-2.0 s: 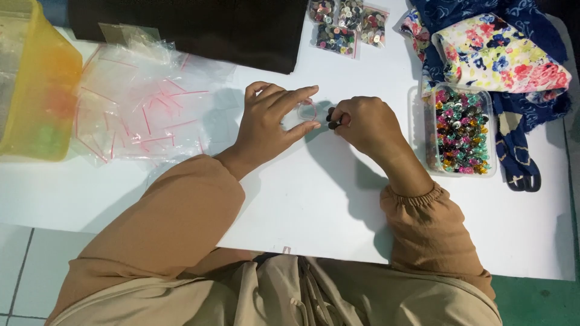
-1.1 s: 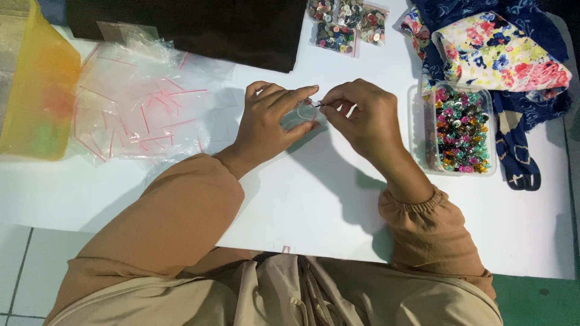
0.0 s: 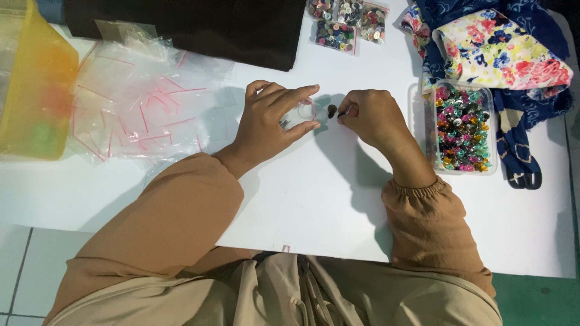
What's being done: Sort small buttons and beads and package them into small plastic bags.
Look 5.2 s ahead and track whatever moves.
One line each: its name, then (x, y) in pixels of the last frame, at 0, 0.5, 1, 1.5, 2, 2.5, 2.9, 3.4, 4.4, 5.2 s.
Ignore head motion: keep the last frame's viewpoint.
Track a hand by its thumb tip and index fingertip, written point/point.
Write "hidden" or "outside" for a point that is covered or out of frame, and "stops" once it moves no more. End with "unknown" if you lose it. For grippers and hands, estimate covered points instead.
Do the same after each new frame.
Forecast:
small clear zip bag with dark buttons: (302, 114) (301, 113) (302, 114) (302, 113) (305, 114) (304, 113) (305, 114) (301, 115) (308, 107) (298, 134)
dark round button: (341, 114) (339, 111) (316, 98) hidden hidden hidden hidden hidden hidden hidden
dark round button: (332, 110) (332, 110) (332, 110) (332, 110) (332, 109) (329, 116) (337, 87) (308, 101) hidden hidden
left hand: (314, 122)/(316, 90) (313, 122)/(314, 88) (316, 124)/(315, 76) (317, 123)/(313, 75) (318, 122)/(314, 76) (317, 122)/(315, 77) (318, 123)/(314, 77) (317, 124)/(313, 74) (312, 114)/(307, 73) (311, 135)/(306, 105)
right hand: (346, 117)/(344, 110) (346, 117)/(344, 108) (315, 101)/(321, 91) (316, 100)/(322, 91) (334, 115)/(326, 103) (335, 117)/(330, 107) (338, 91)/(335, 82) (319, 102)/(312, 96) (313, 115)/(311, 112) (305, 108)/(310, 95)

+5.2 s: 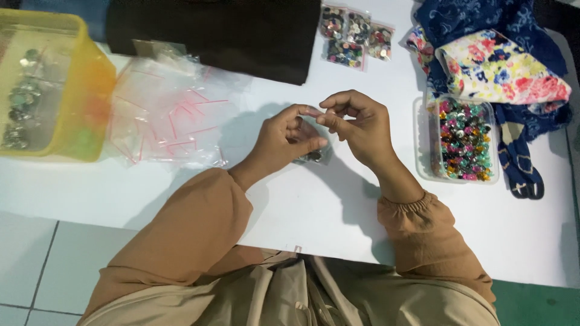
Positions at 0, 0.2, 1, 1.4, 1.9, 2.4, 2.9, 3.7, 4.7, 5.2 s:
small clear zip bag with dark buttons: (313, 140) (293, 138) outside outside outside (2, 119) (6, 120) outside hidden hidden
left hand: (323, 142)/(319, 115) (299, 151)/(291, 120) (54, 115)/(15, 105) outside (6, 119)/outside outside outside (153, 97)/(151, 100) (452, 133)/(461, 128) (454, 135)/(462, 130)
right hand: (318, 118)/(323, 106) (300, 117)/(306, 97) outside/(11, 77) (35, 100)/(27, 117) outside (64, 112)/(55, 131) (45, 100)/(46, 103) (273, 119)/(257, 120) (497, 138)/(494, 128) (483, 144)/(486, 135)

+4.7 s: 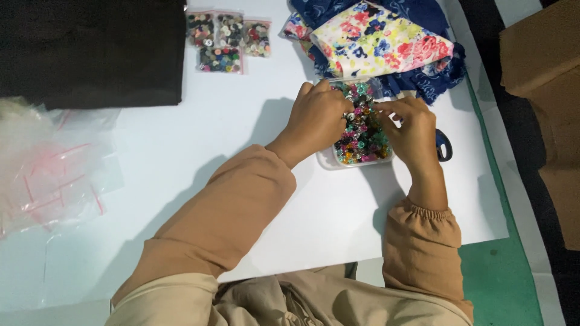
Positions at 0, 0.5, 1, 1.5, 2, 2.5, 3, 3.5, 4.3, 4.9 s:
dark round button: hidden hidden hidden hidden hidden (253, 126) (234, 136) stops
dark round button: hidden hidden hidden hidden hidden (256, 147) (240, 136) stops
left hand: (339, 118)/(347, 112) (343, 120)/(348, 113) (344, 119)/(347, 119) (344, 123)/(346, 124) (334, 114)/(333, 111) (246, 128)/(250, 124) (227, 135)/(233, 133) (223, 130)/(230, 123) (332, 123)/(334, 115) (351, 88)/(364, 91)
right hand: (382, 113)/(374, 105) (373, 122)/(371, 113) (373, 124)/(377, 119) (369, 123)/(368, 119) (361, 117)/(364, 114) (262, 147)/(261, 146) (249, 135)/(247, 135) (251, 142)/(249, 139) (378, 104)/(376, 95) (380, 104)/(375, 101)

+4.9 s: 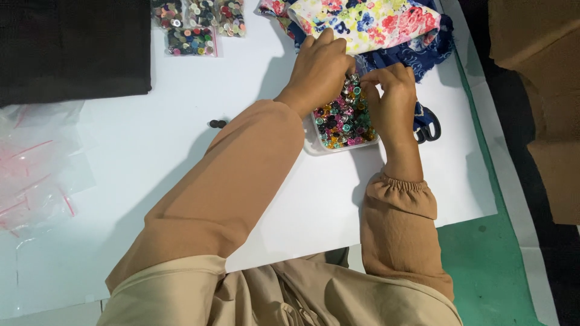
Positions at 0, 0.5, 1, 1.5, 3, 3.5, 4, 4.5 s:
dark round button: hidden hidden (273, 103) (206, 131) (213, 130) stops
left hand: (337, 69)/(350, 71) (344, 79)/(342, 79) (265, 107)/(262, 106) (196, 135)/(196, 135) (282, 121)/(283, 118) (325, 84)/(341, 80) (325, 85)/(330, 93) (332, 89)/(338, 89)
right hand: (367, 84)/(362, 81) (363, 80)/(362, 79) (360, 71)/(354, 81) (236, 124)/(233, 125) (368, 72)/(357, 69) (347, 86)/(350, 89) (368, 88)/(358, 85) (347, 93)/(350, 83)

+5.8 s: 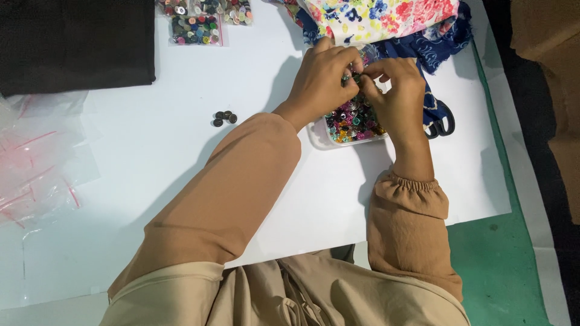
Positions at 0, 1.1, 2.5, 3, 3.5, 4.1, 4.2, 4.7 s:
left hand: (347, 78)/(357, 70) (360, 64)/(363, 64) (212, 135)/(213, 126) (214, 132)/(210, 122) (323, 102)/(329, 97) (327, 89)/(334, 101) (330, 89)/(334, 101) (326, 85)/(340, 87)
right hand: (363, 78)/(365, 73) (374, 67)/(373, 62) (235, 120)/(231, 121) (242, 121)/(234, 114) (378, 64)/(366, 49) (339, 55)/(335, 50) (337, 56)/(337, 52) (354, 59)/(358, 54)

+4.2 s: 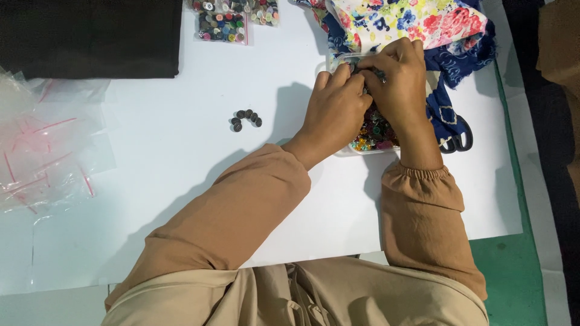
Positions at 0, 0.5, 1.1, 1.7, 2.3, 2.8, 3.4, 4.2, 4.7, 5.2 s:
dark round button: hidden hidden hidden hidden (314, 92) (239, 134) stops
left hand: (353, 97)/(356, 110) (350, 93)/(363, 96) (350, 100)/(353, 105) (367, 96)/(365, 98) (308, 93)/(306, 94) (231, 139)/(231, 136) (230, 137)/(227, 133) (24, 188)/(7, 185) (42, 204)/(17, 183) (66, 188)/(56, 172)
right hand: (363, 65)/(362, 61) (379, 69)/(384, 64) (380, 72)/(384, 70) (381, 77)/(381, 73) (345, 76)/(343, 76) (268, 123)/(266, 123) (271, 121)/(267, 119) (143, 190)/(137, 187) (96, 175)/(58, 160) (76, 171)/(78, 170)

